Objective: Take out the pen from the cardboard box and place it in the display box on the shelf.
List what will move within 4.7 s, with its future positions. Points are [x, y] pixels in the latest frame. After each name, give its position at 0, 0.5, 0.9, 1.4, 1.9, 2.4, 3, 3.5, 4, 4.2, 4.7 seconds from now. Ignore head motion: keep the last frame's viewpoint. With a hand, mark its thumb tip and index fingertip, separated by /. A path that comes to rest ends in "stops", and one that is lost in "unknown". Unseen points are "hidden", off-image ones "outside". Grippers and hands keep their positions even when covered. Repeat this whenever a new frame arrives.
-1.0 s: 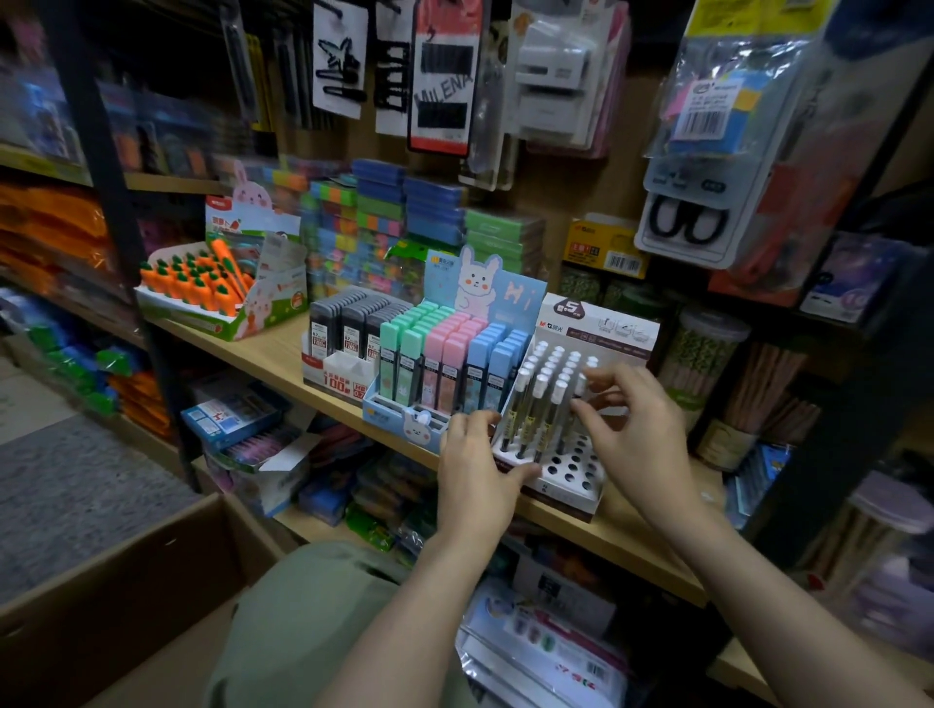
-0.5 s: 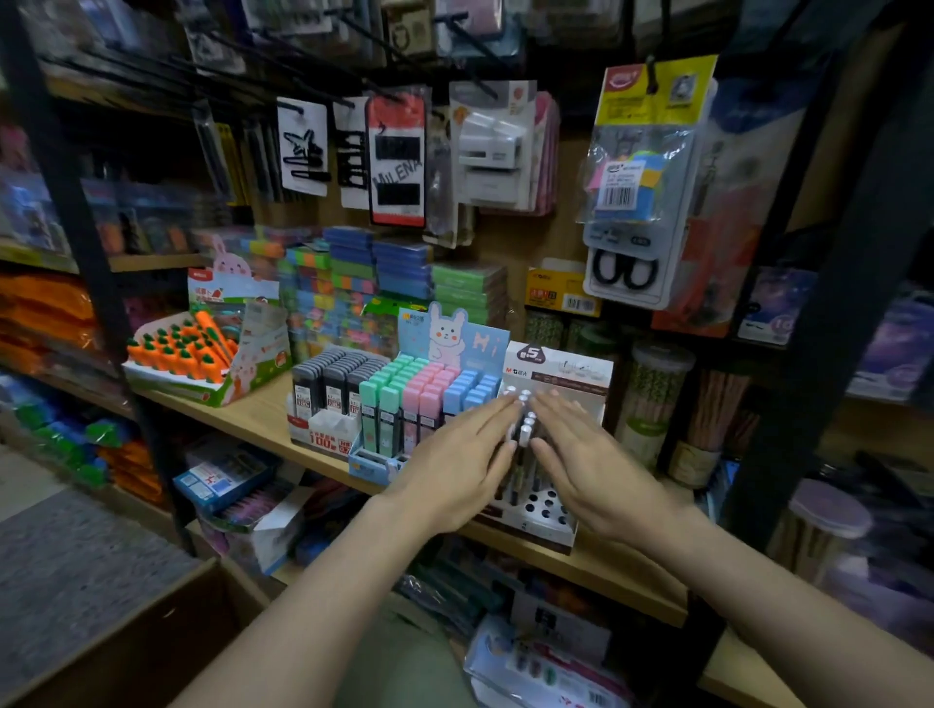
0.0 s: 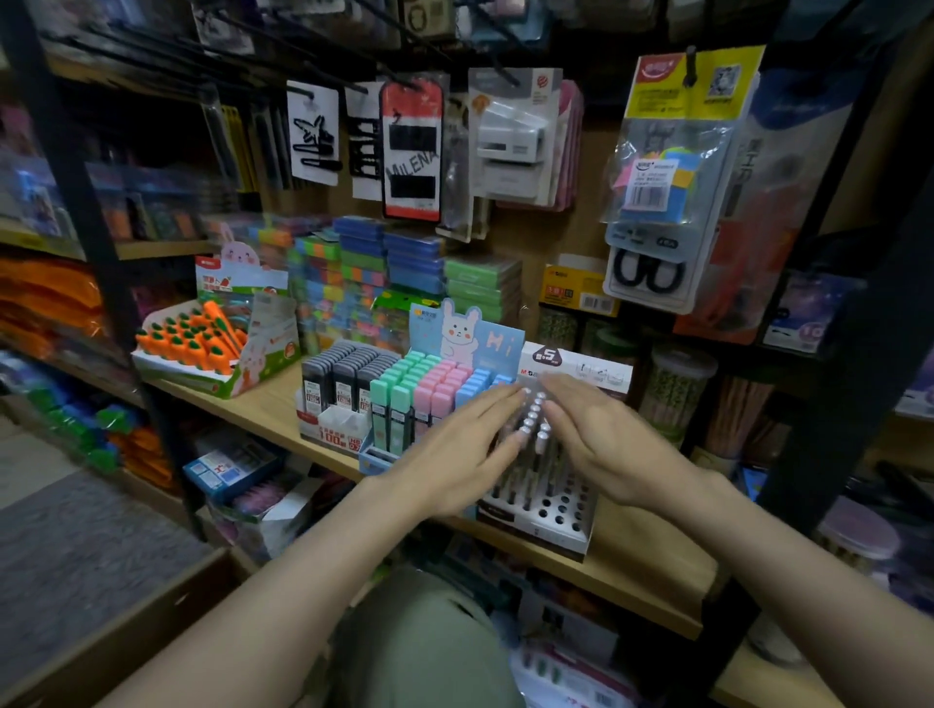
left hand: [524, 427]/[527, 378] [337, 374]/[333, 334] [341, 377]/[347, 334] [377, 406]/[396, 367] [388, 402]/[404, 366] [418, 399]/[433, 363] [445, 388]/[459, 356] [457, 386]/[469, 355] [418, 392]/[421, 342] [466, 413]/[467, 350] [508, 456]/[524, 386]
right hand: [542, 401]/[529, 374] [336, 369]/[357, 337] [379, 327]/[380, 298] [394, 400]/[391, 366] [424, 374]/[422, 357] [438, 399]/[429, 370] [473, 375]/[465, 353] [449, 402]/[463, 360] [465, 398]/[472, 350] [527, 407]/[527, 353] [535, 416]/[530, 383]

